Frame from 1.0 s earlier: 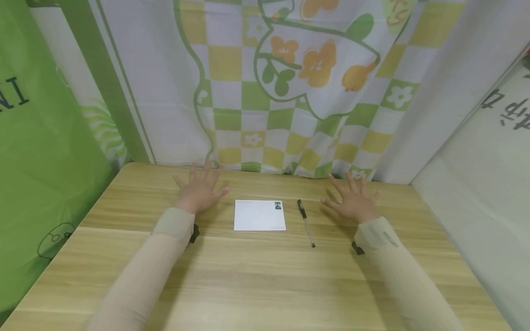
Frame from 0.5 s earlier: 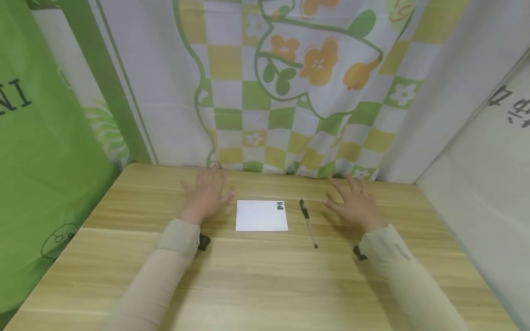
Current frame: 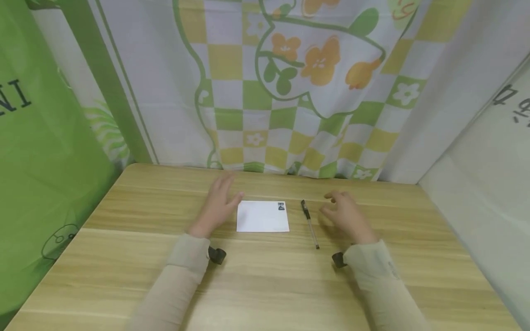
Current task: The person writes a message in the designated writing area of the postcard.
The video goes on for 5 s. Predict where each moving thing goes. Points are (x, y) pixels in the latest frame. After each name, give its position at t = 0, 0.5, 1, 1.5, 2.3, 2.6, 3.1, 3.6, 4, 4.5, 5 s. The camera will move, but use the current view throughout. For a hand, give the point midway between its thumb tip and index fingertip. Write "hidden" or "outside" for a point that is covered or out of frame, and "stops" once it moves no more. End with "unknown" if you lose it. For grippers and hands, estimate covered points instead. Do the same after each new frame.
black gel pen with clear barrel: (311, 225) (310, 225) (311, 222) (310, 220) (291, 219) (286, 222) (280, 221) (280, 208) (283, 199) (288, 201) (291, 206)
pen cap with black clip: (304, 205) (304, 206) (300, 206) (297, 203) (273, 202) (266, 204) (260, 206) (255, 202) (258, 200) (263, 202) (266, 206)
left hand: (245, 184) (253, 196) (260, 208) (264, 211) (266, 209) (266, 206) (264, 204) (257, 200) (259, 201) (264, 202) (267, 205)
right hand: (325, 202) (311, 220) (316, 224) (313, 222) (293, 221) (288, 223) (284, 223) (291, 209) (298, 199) (289, 200) (284, 205)

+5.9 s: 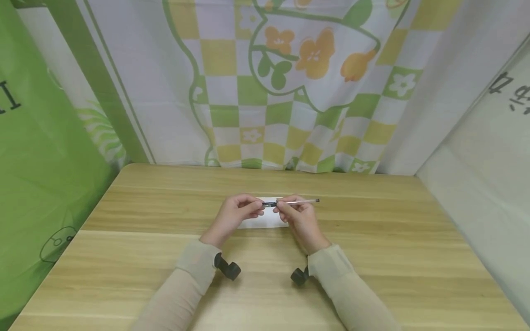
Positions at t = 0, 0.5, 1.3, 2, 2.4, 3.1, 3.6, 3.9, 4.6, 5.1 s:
black gel pen with clear barrel: (290, 203) (290, 204) (290, 206) (296, 202) (298, 201) stops
pen cap with black clip: (265, 204) (265, 207) (265, 210) (256, 204) (245, 198) (224, 193) (206, 188) (203, 192) (200, 197) (200, 198)
left hand: (266, 204) (266, 206) (265, 210) (256, 204) (246, 199) (225, 194) (209, 191) (205, 193) (204, 197) (203, 199)
right hand: (281, 202) (281, 204) (279, 206) (287, 202) (289, 200) (290, 198) stops

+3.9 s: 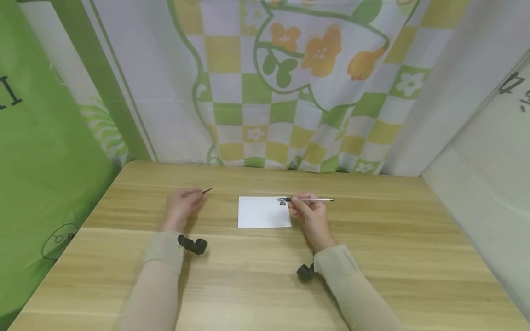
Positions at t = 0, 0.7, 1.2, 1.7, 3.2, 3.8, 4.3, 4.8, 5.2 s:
black gel pen with clear barrel: (305, 200) (305, 200) (305, 200) (304, 200) (303, 201) (301, 202) (303, 199) (292, 194) (281, 190)
left hand: (207, 192) (206, 196) (205, 198) (205, 197) (238, 195) (244, 206) (244, 210) unknown
right hand: (296, 197) (296, 197) (296, 198) (295, 198) (294, 199) (293, 200) (295, 196) (279, 192) (270, 190)

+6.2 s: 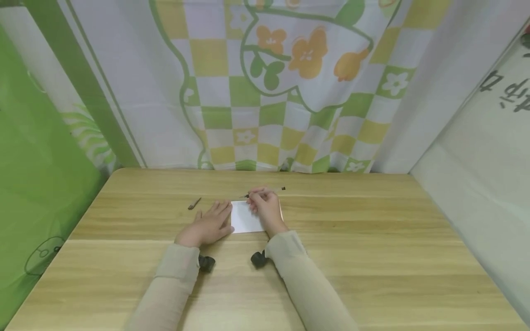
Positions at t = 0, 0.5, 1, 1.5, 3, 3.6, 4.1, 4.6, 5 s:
black gel pen with clear barrel: (263, 192) (259, 196) (259, 196) (257, 197) stops

